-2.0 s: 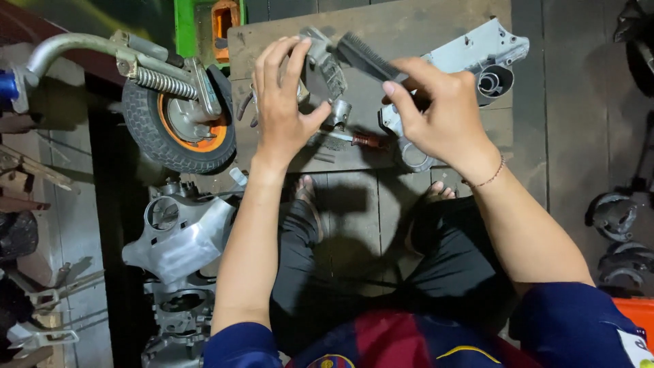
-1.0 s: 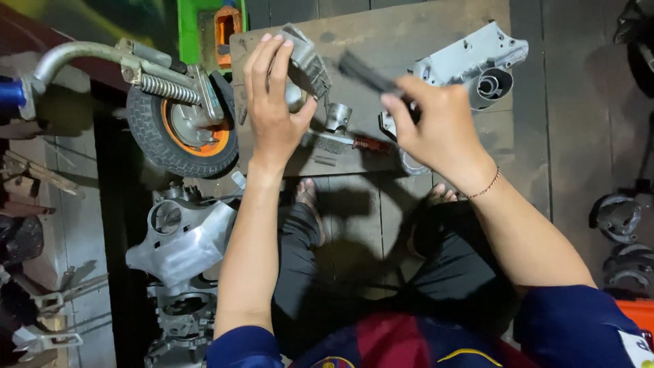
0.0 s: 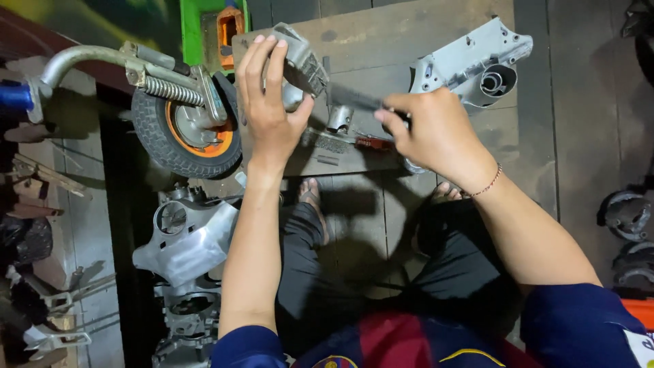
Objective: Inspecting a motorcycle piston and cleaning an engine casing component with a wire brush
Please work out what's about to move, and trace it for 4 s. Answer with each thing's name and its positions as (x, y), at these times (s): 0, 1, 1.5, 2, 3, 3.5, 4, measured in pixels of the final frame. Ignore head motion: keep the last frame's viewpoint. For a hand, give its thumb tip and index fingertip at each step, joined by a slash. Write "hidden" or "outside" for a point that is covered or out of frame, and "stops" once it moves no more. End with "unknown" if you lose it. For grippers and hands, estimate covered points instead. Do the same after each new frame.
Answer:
grey metal engine casing cover: (301, 61) (298, 63) (298, 65) (296, 68) (293, 66) (288, 73) (305, 81)
black-handled brush: (366, 101) (377, 70) (363, 78) (390, 56) (379, 63) (390, 71) (383, 60)
left hand: (307, 89)/(286, 46) (312, 88)/(270, 43) (312, 93)/(272, 44) (319, 84)/(265, 48) (320, 85)/(261, 51) (283, 84)/(281, 60) (280, 95)/(305, 71)
right hand: (387, 114)/(390, 117) (413, 76)/(404, 76) (398, 89)/(374, 73) (410, 69)/(402, 54) (398, 77)/(388, 60) (410, 84)/(404, 73) (400, 85)/(403, 79)

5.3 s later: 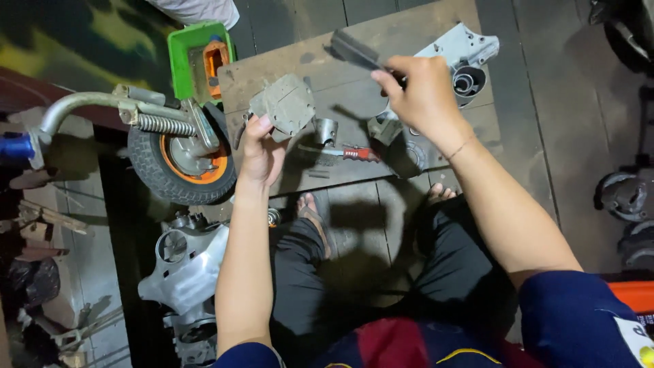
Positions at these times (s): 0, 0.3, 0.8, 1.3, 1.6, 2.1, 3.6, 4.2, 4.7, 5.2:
grey metal engine casing cover: (284, 105) (283, 105) (273, 108) (274, 109) (270, 109) (271, 101) (247, 100) (241, 103) (246, 91) (230, 90)
black-handled brush: (368, 58) (355, 70) (321, 98) (315, 90) (316, 92) (325, 108) (322, 92) (320, 89) (345, 44) (327, 68)
left hand: (266, 122)/(279, 104) (264, 120)/(281, 97) (257, 120)/(277, 96) (260, 122)/(271, 104) (262, 120)/(274, 101) (260, 115)/(270, 105) (221, 114)/(246, 83) (209, 116)/(238, 84) (223, 106)/(241, 80) (195, 105)/(233, 78)
right hand: (380, 75)/(381, 77) (377, 93)/(370, 91) (355, 111)/(350, 103) (351, 107)/(347, 104) (353, 105)/(349, 98) (367, 111)/(358, 110) (360, 100)/(354, 95) (358, 98)/(353, 91) (378, 67)/(374, 63) (359, 87)/(352, 81)

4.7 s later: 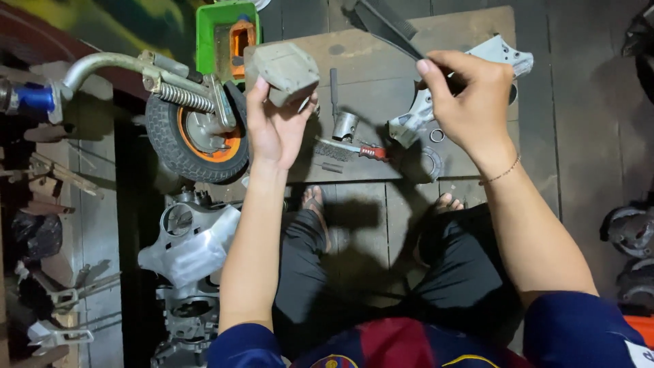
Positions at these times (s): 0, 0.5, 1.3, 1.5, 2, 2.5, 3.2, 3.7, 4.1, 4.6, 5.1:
grey metal engine casing cover: (285, 73) (269, 70) (280, 71) (277, 71) (269, 76) (270, 77) (271, 78) (273, 75) (281, 79) stops
black-handled brush: (396, 37) (373, 60) (373, 55) (345, 85) (330, 97) (352, 85) (348, 75) (365, 59) (324, 113) (319, 114) (348, 75)
left hand: (262, 85)/(280, 61) (234, 79)/(273, 58) (243, 81)/(286, 60) (245, 80)/(286, 61) (247, 84)/(274, 75) (245, 83)/(279, 73) (245, 82)/(278, 74) (247, 82)/(279, 71) (249, 73)/(285, 78) (252, 74)/(288, 80) (254, 84)/(288, 75)
right hand: (427, 65)/(423, 60) (402, 83)/(396, 76) (400, 86)/(396, 81) (380, 103)/(370, 92) (371, 107)/(357, 91) (382, 102)/(374, 84) (386, 91)/(373, 74) (403, 85)/(390, 64) (351, 119)/(342, 112) (353, 116)/(342, 109) (373, 88)/(361, 74)

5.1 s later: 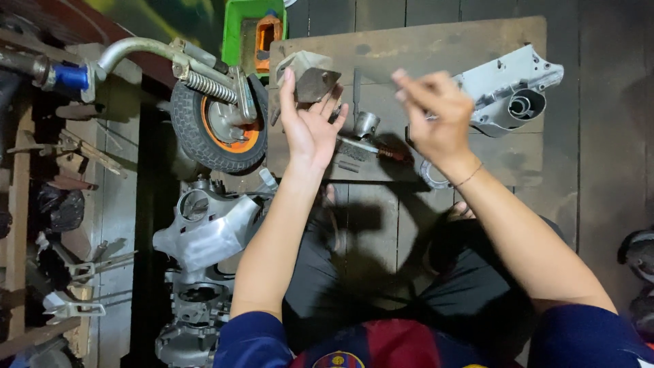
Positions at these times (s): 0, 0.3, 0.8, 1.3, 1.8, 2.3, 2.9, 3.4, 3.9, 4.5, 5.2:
grey metal engine casing cover: (312, 79) (319, 79) (322, 79) (321, 78) (317, 79) (302, 76) (316, 74) (316, 72) (315, 67) (336, 68) (344, 69)
black-handled brush: (380, 77) (356, 112) (380, 94) (388, 72) (380, 87) (381, 82) (437, 43) (403, 73) (390, 91) (402, 66) (415, 63)
left hand: (288, 78)/(318, 72) (294, 81)/(323, 76) (299, 84)/(326, 77) (335, 80)/(301, 82) (349, 84)/(289, 72) (327, 74)/(278, 72) (352, 84)/(279, 65) (345, 86)/(288, 64) (332, 87)/(291, 60) (351, 97)/(317, 69) (352, 96)/(334, 67)
right hand: (403, 92)/(394, 77) (393, 120)/(381, 108) (404, 103)/(392, 86) (429, 85)/(421, 79) (424, 90)/(411, 89) (425, 91)/(415, 87) (468, 72)/(463, 55) (440, 96)/(431, 78) (429, 108)/(421, 96) (440, 90)/(430, 74) (453, 86)/(445, 71)

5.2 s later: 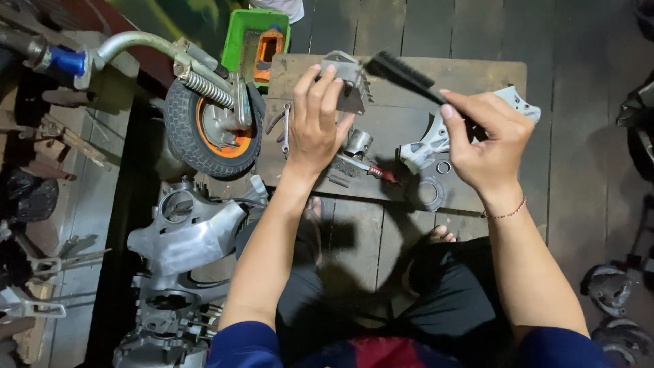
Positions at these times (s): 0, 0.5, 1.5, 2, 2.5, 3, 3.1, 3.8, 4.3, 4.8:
grey metal engine casing cover: (346, 83) (367, 94) (341, 95) (306, 94) (315, 88) (320, 87) (319, 85) (333, 102) (315, 99) (312, 103)
black-handled brush: (417, 84) (413, 88) (436, 68) (379, 104) (392, 106) (372, 110) (380, 114) (376, 109) (421, 89) (397, 104)
left hand: (350, 109)/(340, 79) (360, 104)/(382, 94) (362, 113)/(323, 72) (335, 84)/(281, 83) (325, 81)/(287, 87) (320, 77)/(305, 78) (320, 75)/(295, 78) (301, 86)/(334, 76) (273, 83)/(301, 75) (271, 78)/(301, 74)
right hand: (449, 108)/(444, 94) (455, 103)/(440, 98) (465, 100)/(461, 88) (404, 129)/(397, 120) (418, 127)/(411, 118) (408, 134)/(399, 122) (417, 144)/(408, 128) (409, 125)/(400, 121) (449, 109)/(442, 103) (430, 118)/(421, 114)

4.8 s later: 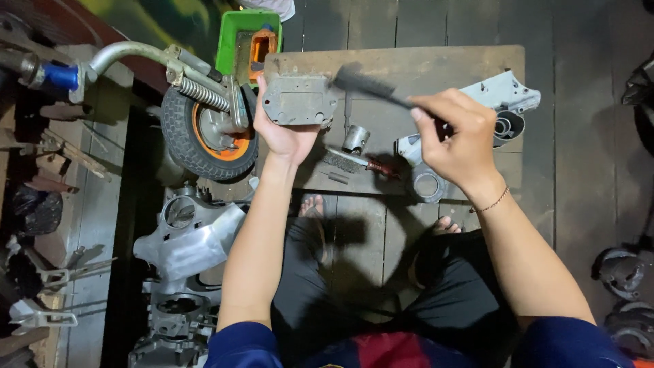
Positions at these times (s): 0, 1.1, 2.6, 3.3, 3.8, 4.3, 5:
grey metal engine casing cover: (299, 99) (314, 108) (282, 87) (306, 87) (183, 130) (233, 110) (313, 77)
black-handled brush: (384, 94) (384, 96) (410, 111) (345, 126) (304, 135) stops
left hand: (257, 77)/(286, 70) (280, 87)/(324, 70) (249, 83)/(276, 66) (270, 84)/(293, 61) (231, 110)/(255, 92) (243, 99)/(265, 78) (267, 75)/(310, 54)
right hand: (418, 106)/(408, 102) (427, 97)/(413, 100) (427, 127)/(428, 112) (418, 110)/(427, 99) unknown

